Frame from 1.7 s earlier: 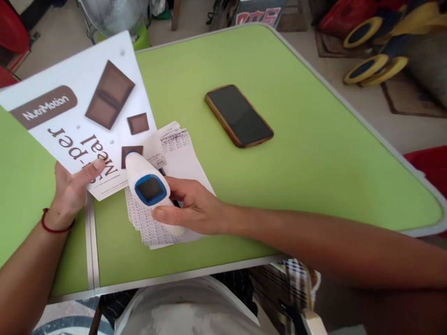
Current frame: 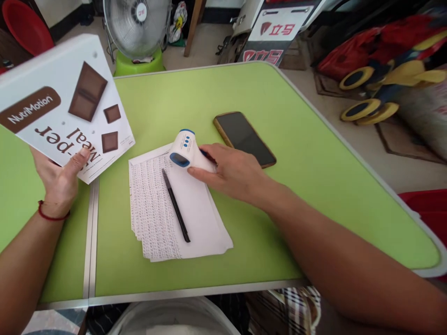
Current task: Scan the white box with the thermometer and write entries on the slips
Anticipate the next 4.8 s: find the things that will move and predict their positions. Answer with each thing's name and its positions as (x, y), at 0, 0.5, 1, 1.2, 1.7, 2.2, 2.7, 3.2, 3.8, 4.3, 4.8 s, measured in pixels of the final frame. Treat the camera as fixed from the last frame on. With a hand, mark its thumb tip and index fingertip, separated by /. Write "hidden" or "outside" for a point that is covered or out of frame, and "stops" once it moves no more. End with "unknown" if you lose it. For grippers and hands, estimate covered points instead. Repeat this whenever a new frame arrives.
white NutriMotion box: (64, 110) (72, 113) stops
white and blue infrared thermometer: (190, 154) (193, 154) (198, 158) stops
black pen: (176, 206) (176, 206) (176, 206) (180, 209) (188, 216) (177, 188) (225, 184) (214, 187) (216, 189) stops
right hand: (190, 169)/(193, 158) (192, 167)/(198, 156) (171, 188)/(168, 179) (171, 192)/(166, 189) (173, 193)/(173, 191) (179, 184)/(172, 169) (178, 183)/(173, 181) (173, 186)/(168, 187) (174, 189)/(169, 191) (175, 189)/(171, 192) (176, 185)/(171, 188)

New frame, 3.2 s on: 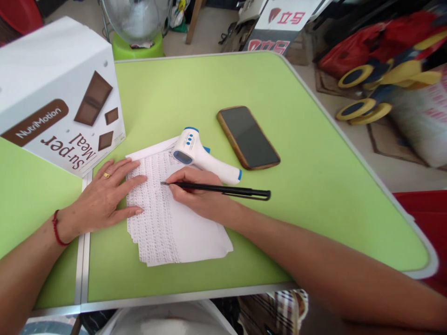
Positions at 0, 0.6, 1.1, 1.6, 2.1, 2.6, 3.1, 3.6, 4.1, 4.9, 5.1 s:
black pen: (217, 189) (218, 191) (218, 191) (220, 191) (220, 191) (219, 191) (219, 191) (227, 190) (220, 198) (204, 199) (202, 195)
right hand: (171, 185)/(166, 187) (173, 189)/(167, 191) (173, 188)/(169, 191) (175, 185)/(169, 187) (176, 187)/(170, 191) (175, 184)/(171, 187) (177, 184)/(172, 187) (176, 184)/(177, 192) (169, 184)/(177, 197) stops

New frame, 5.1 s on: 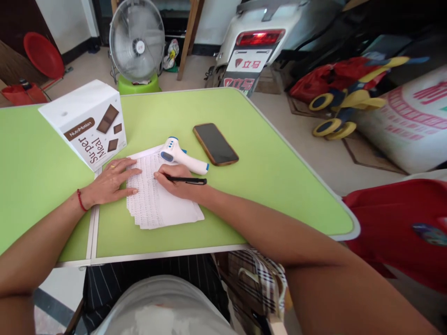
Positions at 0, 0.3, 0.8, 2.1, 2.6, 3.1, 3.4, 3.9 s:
white NutriMotion box: (89, 123) (89, 123) (89, 123) hidden (85, 134) (124, 145) stops
white and blue infrared thermometer: (180, 156) (180, 156) (180, 156) (175, 154) (163, 139) (145, 153) stops
black pen: (182, 179) (182, 186) (180, 196) (174, 198) stops
right hand: (156, 175)/(165, 183) (157, 177)/(162, 185) (155, 182)/(156, 187) (177, 168)/(183, 155) (167, 166)/(167, 169) (152, 182)/(155, 187) (151, 187)/(156, 191) (150, 190)/(156, 191)

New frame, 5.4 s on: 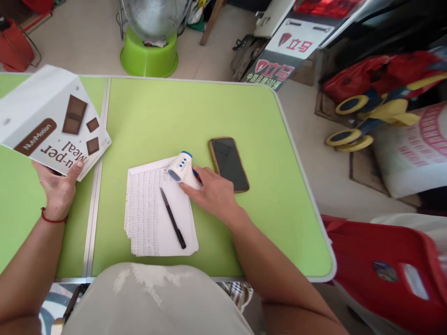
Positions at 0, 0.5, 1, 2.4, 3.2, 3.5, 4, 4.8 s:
black pen: (173, 219) (173, 219) (172, 207) (181, 209) (183, 209) stops
left hand: (86, 164)/(51, 146) (88, 167)/(32, 144) unknown
right hand: (182, 183)/(189, 171) (177, 190)/(183, 182) (172, 198)/(160, 195) (160, 196)/(154, 196) (162, 198)/(155, 199) stops

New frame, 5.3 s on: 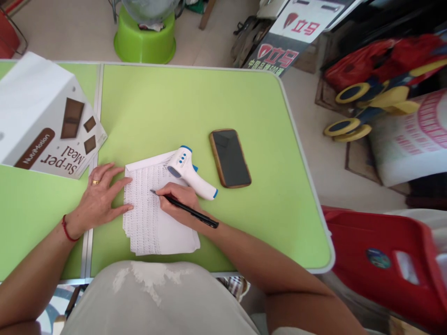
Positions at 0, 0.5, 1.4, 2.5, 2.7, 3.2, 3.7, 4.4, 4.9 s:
black pen: (185, 208) (186, 209) (185, 210) (186, 208) (187, 207) (184, 211) (187, 209) (175, 214) (160, 213)
left hand: (133, 204)/(131, 181) (133, 204)/(131, 181) (135, 209)/(136, 177) (134, 217)/(127, 182) (133, 211)/(126, 182) (130, 200)/(124, 184) stops
right hand: (163, 195)/(156, 198) (165, 196)/(159, 199) (164, 196)/(158, 199) (163, 195)/(158, 198) (163, 196)/(158, 198) (159, 199)/(155, 201) (162, 198)/(157, 200) (155, 205)/(149, 199) (141, 234)/(143, 199)

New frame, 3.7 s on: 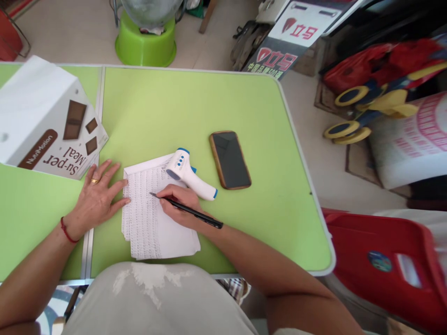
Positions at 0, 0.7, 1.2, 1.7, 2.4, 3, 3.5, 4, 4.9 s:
white NutriMotion box: (50, 119) (50, 119) (50, 119) (50, 119) (50, 119) (50, 119) (50, 119) (75, 137) (113, 165)
white and blue infrared thermometer: (189, 173) (189, 173) (189, 173) (189, 173) (189, 173) (189, 173) (189, 173) (180, 167) (151, 223)
black pen: (187, 210) (176, 215) (160, 215) (160, 215) (160, 215) (160, 215) (160, 215) (160, 215) hidden
left hand: (128, 197)/(124, 185) (128, 198)/(126, 184) (128, 199)/(125, 184) (129, 200)/(126, 185) (129, 200)/(127, 179) (127, 200)/(138, 186) (106, 194)/(21, 198) unknown
right hand: (162, 199)/(158, 201) (155, 206)/(149, 200) (142, 235)/(144, 201) (143, 236)/(143, 199) (142, 237)/(142, 199) (145, 224)/(143, 197) (177, 189)/(169, 174) (178, 182)/(183, 166) (152, 241)/(154, 232)

